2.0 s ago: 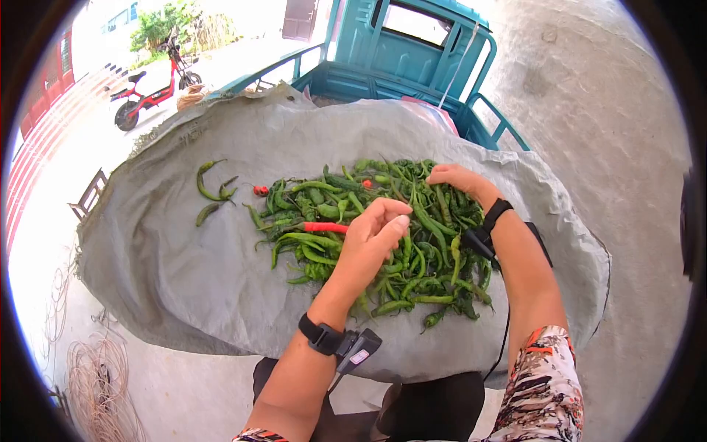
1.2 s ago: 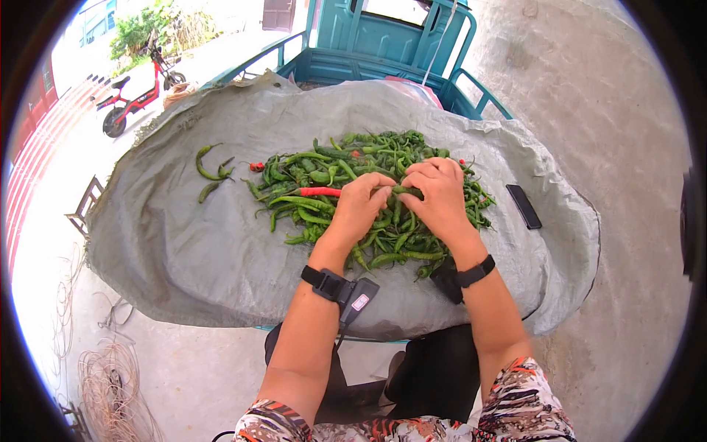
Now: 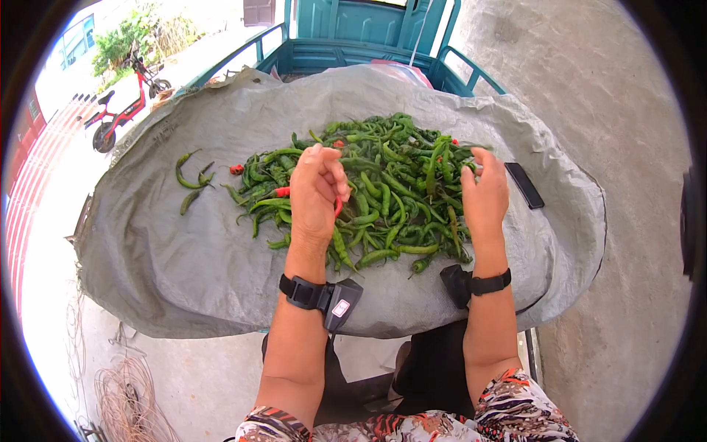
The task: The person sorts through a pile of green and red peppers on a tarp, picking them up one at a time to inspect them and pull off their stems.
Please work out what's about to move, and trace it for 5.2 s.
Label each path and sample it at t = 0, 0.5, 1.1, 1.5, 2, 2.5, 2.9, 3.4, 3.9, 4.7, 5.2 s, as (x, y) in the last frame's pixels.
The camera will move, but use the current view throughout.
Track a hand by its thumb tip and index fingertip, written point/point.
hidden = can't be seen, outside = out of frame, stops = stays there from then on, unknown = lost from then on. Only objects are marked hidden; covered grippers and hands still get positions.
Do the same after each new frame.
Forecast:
long green pepper: hidden (463, 152) (430, 170) (423, 169) (407, 189) (407, 189) (407, 189) hidden hidden hidden hidden
long curved green pepper: hidden (456, 144) (460, 190) (461, 189) (484, 180) (448, 195) hidden hidden hidden hidden hidden
slender dark green pepper: hidden hidden hidden hidden hidden hidden hidden hidden (391, 164) (416, 178) (430, 171)
left hand: (310, 147)/(336, 154) (356, 159)/(370, 167) (383, 168)/(395, 166) (347, 161)/(355, 160) (382, 175)/(388, 170) (397, 196)/(401, 202) (368, 164)/(378, 166) (356, 159)/(366, 161) (361, 155)/(369, 158) (396, 187)/(391, 195) (393, 179)/(403, 200)
right hand: (459, 166)/(472, 155) (450, 160)/(459, 149) (482, 152)/(462, 148) (482, 153)/(465, 150) (513, 155)/(496, 147) (476, 154)/(458, 150) (457, 158)/(470, 136) (396, 146)/(390, 136) (394, 171)/(387, 147) (426, 175)/(428, 165) (468, 161)/(449, 161)

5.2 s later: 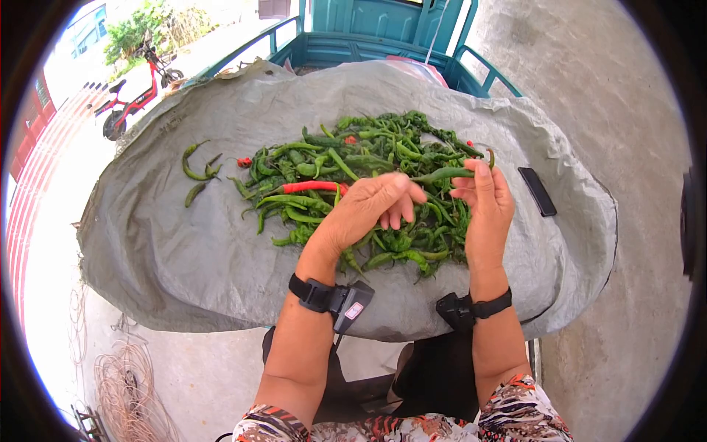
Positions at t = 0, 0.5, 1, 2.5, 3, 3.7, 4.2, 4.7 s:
long wavy green pepper: hidden hidden (394, 138) (409, 267) (409, 267) hidden hidden hidden
small wrinkled green pepper: hidden hidden hidden hidden hidden (445, 202) (469, 184) (422, 184)
left hand: (406, 180)/(415, 203) (340, 141)/(366, 159) (343, 147)/(365, 163) (322, 139)/(317, 131) (331, 144)/(304, 124) (372, 156)/(371, 161) (416, 190)/(417, 189) (416, 202)/(409, 200)
right hand: (485, 166)/(465, 164) (412, 126)/(417, 109) (400, 146)/(397, 134) (465, 163)/(452, 155) (390, 245)/(405, 235) (427, 197)/(434, 191) (498, 157)/(463, 142) (496, 154)/(458, 144)

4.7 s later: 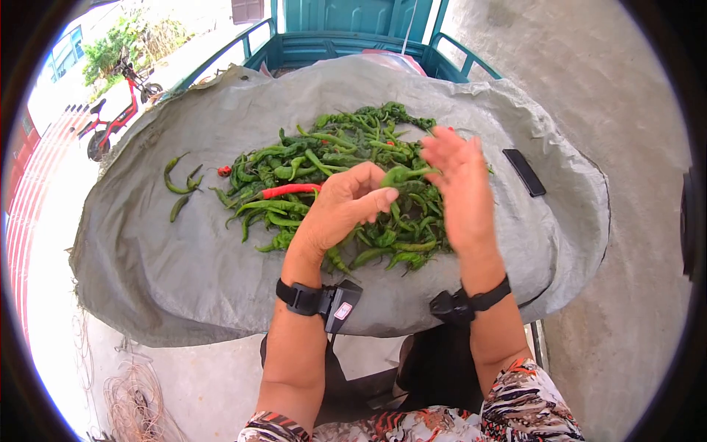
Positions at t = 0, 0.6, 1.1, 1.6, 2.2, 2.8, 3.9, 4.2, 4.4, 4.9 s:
bunch of green peppers: hidden (408, 118) (405, 122) (369, 118) (366, 124) (371, 143) hidden hidden hidden hidden
tapered green pepper: hidden hidden hidden hidden hidden hidden (387, 161) (451, 161) hidden hidden
left hand: (395, 195)/(389, 194) (381, 188)/(380, 177) (380, 191)/(378, 179) (381, 191)/(379, 176) (379, 192)/(377, 177) (376, 187)/(372, 170) (383, 180)/(393, 173) (381, 190)/(380, 159) (375, 191)/(375, 167) (380, 188)/(380, 157)
right hand: (475, 139)/(435, 132) (426, 124)/(432, 107) (416, 129)/(404, 117) (360, 132)/(359, 104) (366, 132)/(364, 121) (391, 161)/(382, 131) (400, 134)/(385, 144) (480, 121)/(454, 129) (462, 142)/(466, 137) (506, 135)/(494, 133)

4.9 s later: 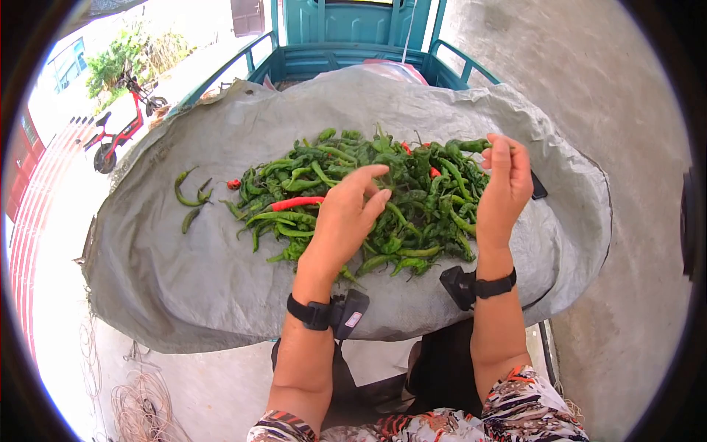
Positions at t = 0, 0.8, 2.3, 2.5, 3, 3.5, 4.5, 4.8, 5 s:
light green pepper: hidden hidden hidden (374, 181) (381, 180) (313, 166) hidden hidden hidden
left hand: (383, 198)/(382, 168) (309, 181)/(294, 165) (289, 193)/(270, 162) (361, 195)/(366, 164) (362, 178)/(357, 168) (289, 163)/(285, 149) (346, 165)/(350, 158) (254, 168)/(229, 157) (289, 170)/(267, 152)
right hand: (500, 142)/(489, 141) (438, 164)/(439, 150) (420, 172)/(407, 183) (406, 182)/(397, 189) (397, 192)/(395, 179) (401, 191)/(400, 168) (408, 183)/(409, 160) (389, 203)/(387, 188) (391, 195)/(389, 188)

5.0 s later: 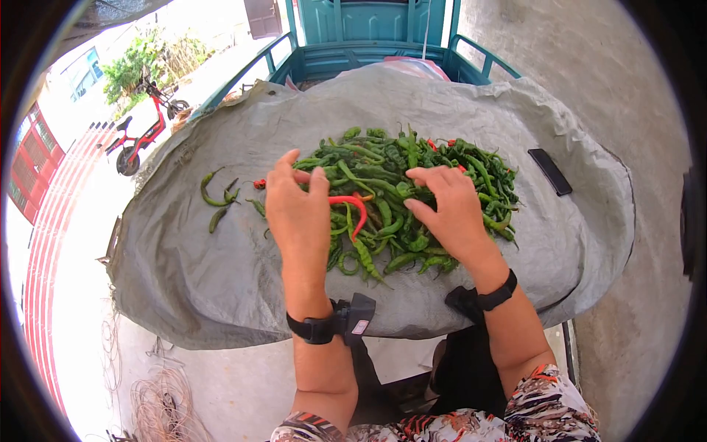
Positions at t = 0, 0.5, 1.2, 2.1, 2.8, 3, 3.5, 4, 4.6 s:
small curled green pepper: hidden (425, 182) (448, 182) hidden hidden hidden hidden hidden hidden
stubby dark green pepper: hidden hidden hidden hidden hidden (413, 176) (284, 173) hidden hidden
left hand: (316, 169)/(292, 152) (403, 195)/(391, 161) (302, 174)/(290, 167) (396, 200)/(394, 184) (389, 196)/(384, 156) (403, 191)/(400, 154) (299, 179)/(279, 173) (409, 193)/(404, 161) (302, 175)/(289, 161)
right hand: (418, 193)/(416, 185) (441, 175)/(438, 170) (469, 160)/(464, 154) (462, 161)/(454, 161) (458, 168)/(458, 155) (441, 185)/(436, 173) (452, 199)/(447, 184) (459, 176)/(456, 155) (425, 206)/(421, 187)

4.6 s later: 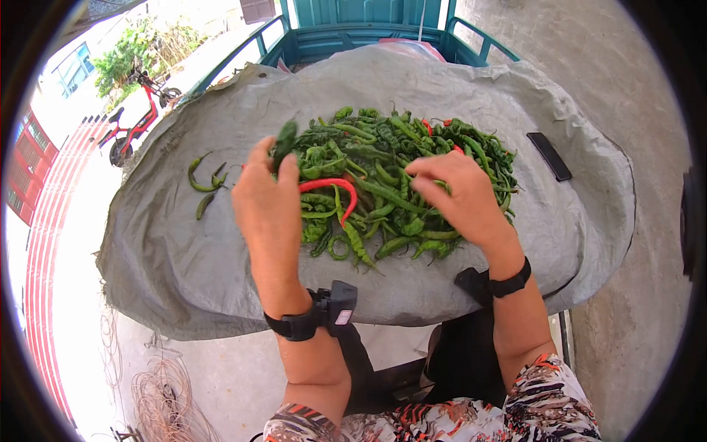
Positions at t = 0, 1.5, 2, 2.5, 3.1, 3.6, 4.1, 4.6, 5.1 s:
wrinkled dark green pepper: (284, 144) (237, 228) stops
thin bent green pepper: hidden (259, 131) (236, 174) stops
plump green pepper: hidden (406, 229) (408, 219) (312, 151) hidden hidden hidden hidden hidden
large thick green pepper: hidden hidden hidden hidden (392, 133) (405, 165) (364, 165) (397, 178) (300, 168)
left hand: (287, 156)/(274, 141) (268, 155)/(262, 164) (382, 197)/(381, 174) (319, 161)/(305, 148) (333, 169)/(322, 154) (396, 172)/(393, 159) (320, 138)/(328, 147) (376, 139)/(384, 152) (252, 142)/(260, 144)
right hand: (419, 187)/(415, 167) (424, 226)/(428, 209) (432, 221)/(435, 214) (431, 164)/(428, 156) (386, 152)/(384, 123) (417, 187)/(414, 157) (426, 183)/(423, 170) (417, 205)/(405, 174) (412, 155)/(411, 131)

